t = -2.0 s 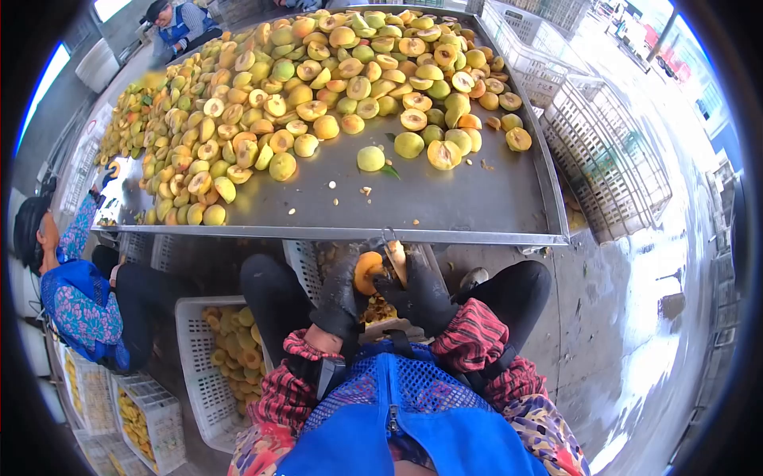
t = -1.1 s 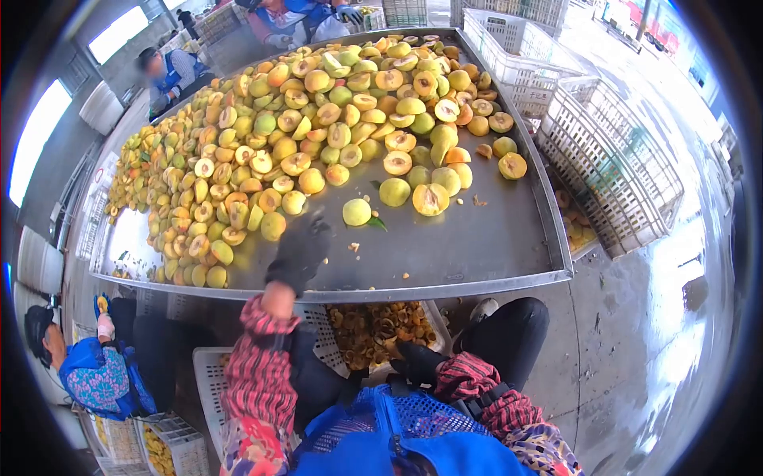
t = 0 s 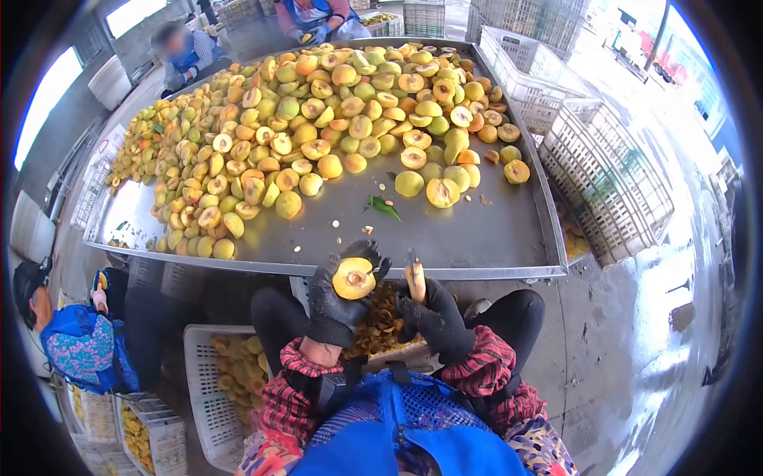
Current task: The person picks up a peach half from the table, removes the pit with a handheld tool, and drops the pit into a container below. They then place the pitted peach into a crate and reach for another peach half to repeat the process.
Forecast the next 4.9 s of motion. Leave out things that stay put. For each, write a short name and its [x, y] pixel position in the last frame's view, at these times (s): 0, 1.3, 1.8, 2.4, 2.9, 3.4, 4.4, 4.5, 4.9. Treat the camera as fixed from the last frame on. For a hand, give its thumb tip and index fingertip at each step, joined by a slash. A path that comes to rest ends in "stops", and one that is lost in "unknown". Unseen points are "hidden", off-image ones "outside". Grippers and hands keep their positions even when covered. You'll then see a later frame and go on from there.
wooden-handled pitting tool: [416, 280] [384, 305] [422, 275] [376, 312] [373, 312] [369, 317] [362, 322] stops
yellow-green peach half: [354, 278] [347, 290] [358, 297] [357, 296] [361, 299] [360, 303] [359, 307] [359, 308] [355, 302]
left hand: [338, 257]/[363, 242] [325, 269]/[359, 254] [354, 286]/[372, 267] [333, 272]/[362, 260] [345, 280]/[364, 272] [368, 301]/[366, 294] [356, 306]/[358, 292] stops
right hand: [403, 303]/[397, 295] [376, 335]/[371, 313] [406, 300]/[404, 287] [374, 334]/[377, 321] [372, 333]/[370, 308] [367, 344]/[372, 329] [362, 346]/[360, 335] [365, 344]/[364, 330] [365, 340]/[373, 327]

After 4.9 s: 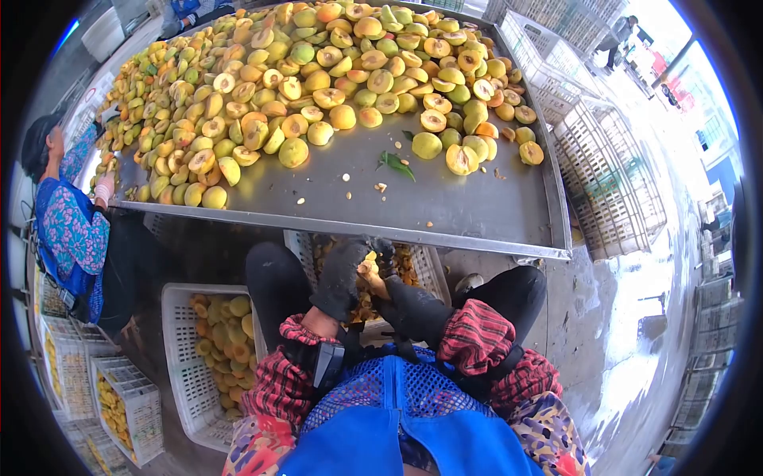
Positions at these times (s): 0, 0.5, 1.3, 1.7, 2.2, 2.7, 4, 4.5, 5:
wooden-handled pitting tool: [374, 283] [373, 291] [373, 280] [401, 290] hidden hidden [386, 273] [380, 279] [385, 284]
yellow peach half: [293, 152] [293, 152] [293, 152] [293, 152] [293, 152] [312, 143] [368, 260] stops
left hand: [367, 264]/[370, 250] [372, 272]/[364, 253] [364, 257]/[373, 235] [345, 256]/[351, 248] [230, 231]/[222, 222] [324, 140]/[314, 129] [353, 244]/[368, 234] [383, 262]/[383, 254] [385, 263]/[383, 266]
right hand: [380, 307]/[386, 293] [372, 311]/[365, 314] [374, 297]/[358, 308] [397, 309]/[398, 314] [395, 323]/[401, 321] [396, 311]/[403, 308] [389, 299]/[396, 288] [378, 308]/[391, 293] [382, 317]/[380, 302]

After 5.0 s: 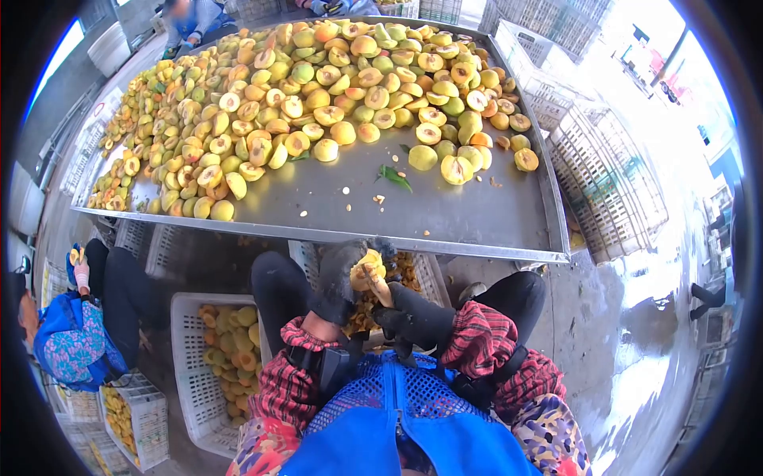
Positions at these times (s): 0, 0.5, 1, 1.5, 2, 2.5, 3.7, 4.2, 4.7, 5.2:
wooden-handled pitting tool: [380, 288] [373, 293] [372, 288] [366, 292] [363, 293] stops
left hand: [379, 267]/[378, 270] [367, 269]/[366, 262] [367, 265]/[364, 263] [356, 270]/[356, 258] [362, 273]/[357, 263] [365, 284]/[358, 264] [359, 278]/[349, 265] [356, 279]/[348, 264] [354, 274]/[353, 262] [358, 273]/[350, 258]
right hand: [377, 318]/[377, 305] [369, 320]/[370, 312] [370, 311]/[377, 302] [363, 320]/[370, 310] [361, 316]/[369, 311] [365, 317]/[370, 312] [368, 315]/[372, 303] [356, 318]/[363, 309] [359, 321]/[366, 314] [357, 314]/[362, 310]

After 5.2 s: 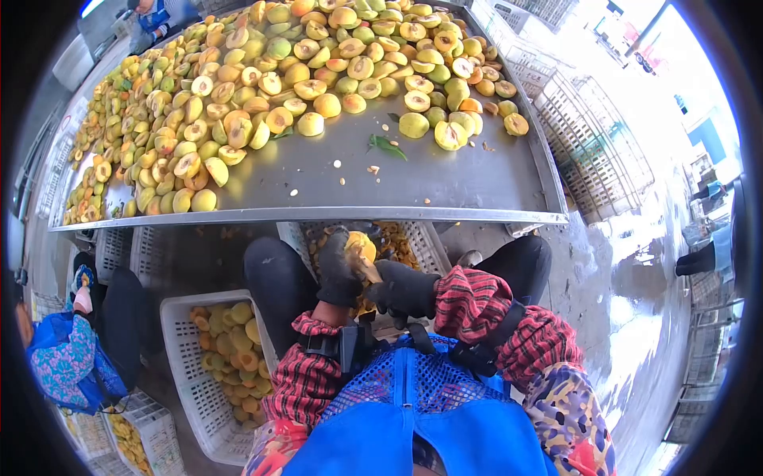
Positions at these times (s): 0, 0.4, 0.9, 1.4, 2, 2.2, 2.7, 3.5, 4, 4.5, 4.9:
wooden-handled pitting tool: [370, 273] [364, 273] [373, 275] [366, 274] hidden hidden hidden [444, 202] [458, 201] [483, 202] [488, 198]
yellow peach half: [360, 250] [362, 249] [364, 253] [359, 254] [292, 276] [208, 323] hidden hidden hidden hidden hidden
pale yellow peach half: [310, 124] [310, 124] [310, 124] [310, 124] [310, 124] [310, 124] [316, 121] [373, 188] [403, 213] [398, 234] [419, 211]
left hand: [362, 249]/[352, 234] [353, 249]/[348, 239] [352, 239]/[367, 237] [352, 241]/[357, 240] [315, 285]/[276, 261] [197, 313]/[192, 298] [317, 106]/[307, 111] [399, 172]/[399, 151] [426, 191]/[428, 177] [448, 190]/[457, 189] [444, 192]/[453, 191]
right hand: [369, 293]/[373, 288] [353, 295]/[356, 297] [367, 295]/[370, 294] [372, 294]/[374, 283] [392, 291]/[400, 283] [407, 307]/[413, 301] [406, 293]/[410, 292] [442, 225]/[430, 218] [437, 226]/[437, 208] [487, 200]/[468, 225] [476, 206]/[462, 206]

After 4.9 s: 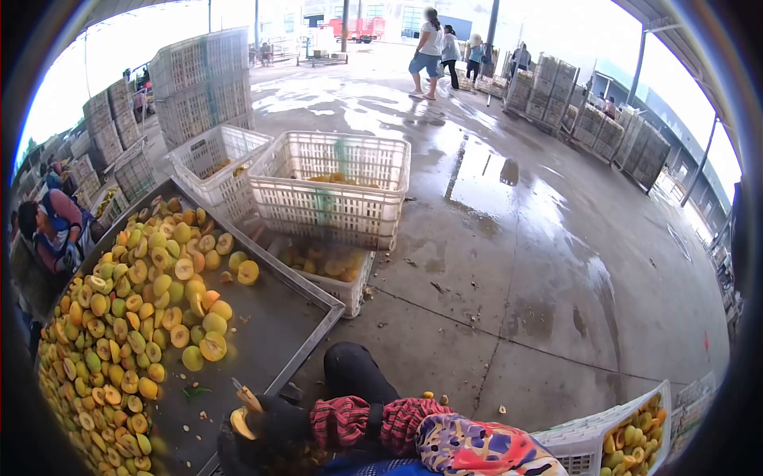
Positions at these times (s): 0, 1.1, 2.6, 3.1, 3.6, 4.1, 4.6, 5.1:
wooden-handled pitting tool: [248, 397] [242, 443] [255, 449] [262, 455] [255, 459] [262, 465] [266, 466] [267, 469]
pale yellow peach half: [242, 424] [236, 443] [248, 451] [252, 457] [250, 454] [249, 460] stops
left hand: [223, 423]/[232, 409] [213, 438]/[220, 422] [235, 447]/[231, 439] [242, 456]/[236, 446] [234, 456]/[229, 448] [239, 460]/[231, 452] [242, 461]/[234, 453] [242, 461]/[236, 456]
right hand: [244, 416]/[241, 419] [255, 457]/[252, 444] [266, 459]/[264, 453] [279, 469]/[279, 460] [276, 471]/[268, 458] outside/[272, 470] outside/[277, 468] outside/[276, 469]

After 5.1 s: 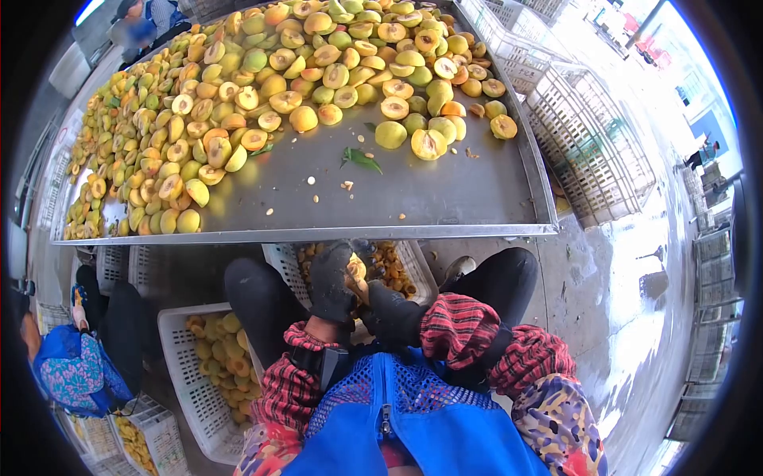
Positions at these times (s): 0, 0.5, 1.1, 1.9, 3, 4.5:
wooden-handled pitting tool: [361, 289] [366, 293] [359, 290] [360, 296] [390, 298] [371, 303]
pale yellow peach half: [355, 270] [356, 285] [352, 281] [352, 284] [331, 275] [341, 280]
left hand: [358, 263]/[355, 254] [367, 282]/[369, 271] [356, 279]/[354, 265] [359, 282]/[359, 276] [314, 266]/[329, 257] [353, 281]/[343, 261]
right hand: [362, 314]/[368, 296] [372, 320]/[378, 306] [363, 311]/[368, 297] [366, 317]/[370, 303] [382, 313]/[387, 305] [367, 320]/[363, 325]

